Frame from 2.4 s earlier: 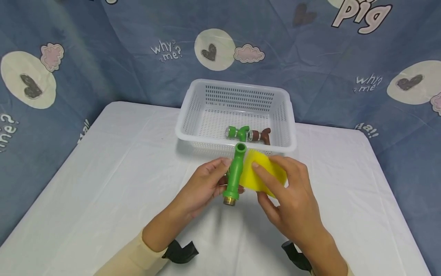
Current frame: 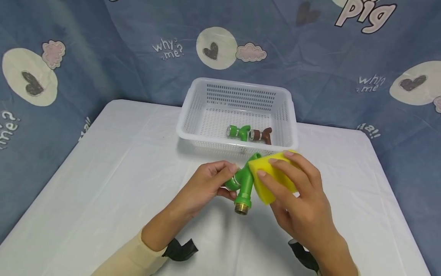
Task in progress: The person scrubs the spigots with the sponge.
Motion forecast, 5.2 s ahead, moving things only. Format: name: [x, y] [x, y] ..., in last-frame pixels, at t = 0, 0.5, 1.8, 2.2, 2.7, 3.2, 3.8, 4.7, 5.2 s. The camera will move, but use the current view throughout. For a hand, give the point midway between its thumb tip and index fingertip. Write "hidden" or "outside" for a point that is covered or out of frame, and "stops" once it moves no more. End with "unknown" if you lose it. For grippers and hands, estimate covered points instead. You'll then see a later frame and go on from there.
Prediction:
green plastic spigot: [245, 182] [244, 186] [249, 183] [248, 188] [249, 186] [249, 186] [249, 185] [239, 171] [240, 174]
yellow sponge: [273, 177] [268, 184] [281, 171] [262, 184] [277, 173] [274, 176] [277, 174] [259, 184] [267, 184]
left hand: [234, 172] [233, 172] [231, 171] [232, 171] [232, 172] [233, 173] [235, 178] [223, 159] [223, 159]
right hand: [265, 182] [258, 189] [270, 176] [248, 188] [261, 178] [261, 179] [263, 173] [248, 189] [258, 190]

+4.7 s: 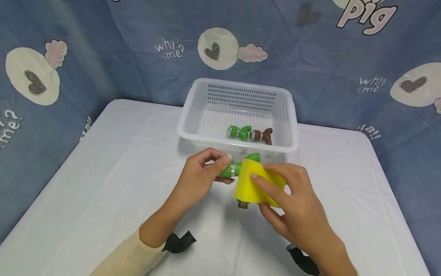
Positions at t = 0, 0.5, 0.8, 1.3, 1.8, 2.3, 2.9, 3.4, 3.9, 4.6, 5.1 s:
yellow sponge: [260, 184] [268, 184] [271, 182] [267, 184] [273, 182] [276, 172] [273, 176] [264, 184] [272, 176] [256, 187] [266, 183]
right hand: [249, 188] [258, 190] [262, 188] [258, 188] [265, 190] [269, 182] [265, 185] [258, 195] [264, 186] [243, 188] [255, 183]

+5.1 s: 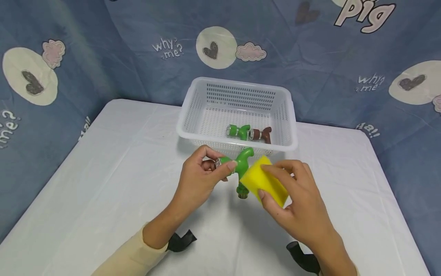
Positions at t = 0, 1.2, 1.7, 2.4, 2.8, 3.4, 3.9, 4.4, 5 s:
green plastic spigot: [240, 168] [235, 163] [236, 165] [233, 163] [238, 166] [233, 165] [236, 166] [237, 167] [241, 181]
yellow sponge: [265, 182] [248, 189] [259, 189] [257, 196] [264, 179] [255, 198] [248, 189] [248, 209] [261, 183]
left hand: [222, 162] [218, 161] [218, 160] [213, 156] [218, 158] [213, 155] [221, 162] [223, 160] [239, 181]
right hand: [254, 182] [236, 193] [249, 188] [246, 195] [257, 178] [243, 196] [237, 194] [238, 209] [252, 185]

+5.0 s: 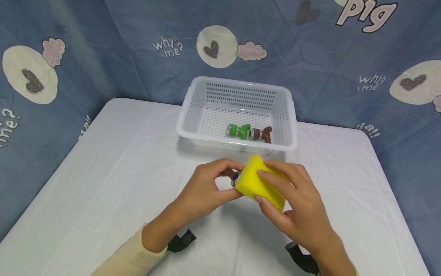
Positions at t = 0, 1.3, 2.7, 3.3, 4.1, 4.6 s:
green plastic spigot: [241, 180] [257, 194] [245, 173] [243, 166] [239, 166] [237, 164]
yellow sponge: [261, 182] [274, 174] [274, 181] [238, 194] [236, 199] [247, 188]
left hand: [239, 180] [241, 188] [228, 171] [220, 159] [217, 158] [217, 158]
right hand: [253, 184] [265, 176] [266, 184] [229, 203] [226, 207] [239, 192]

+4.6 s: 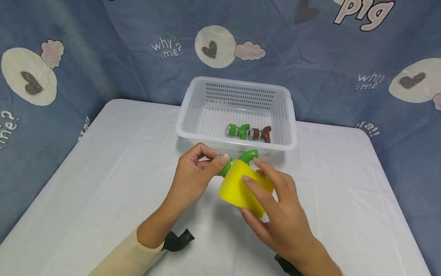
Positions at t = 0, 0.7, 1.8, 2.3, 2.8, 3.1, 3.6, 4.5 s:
green plastic spigot: [236, 164] [231, 160] [240, 167] [224, 116] [220, 111] [220, 121] [218, 126] [214, 128]
yellow sponge: [245, 188] [250, 189] [286, 161] [293, 156] [288, 155] [288, 156] [285, 158] [282, 161]
left hand: [216, 157] [209, 151] [220, 158] [204, 105] [206, 101] [208, 112] [204, 118] [199, 120]
right hand: [237, 192] [243, 189] [275, 162] [285, 157] [281, 158] [281, 158] [276, 160] [273, 164]

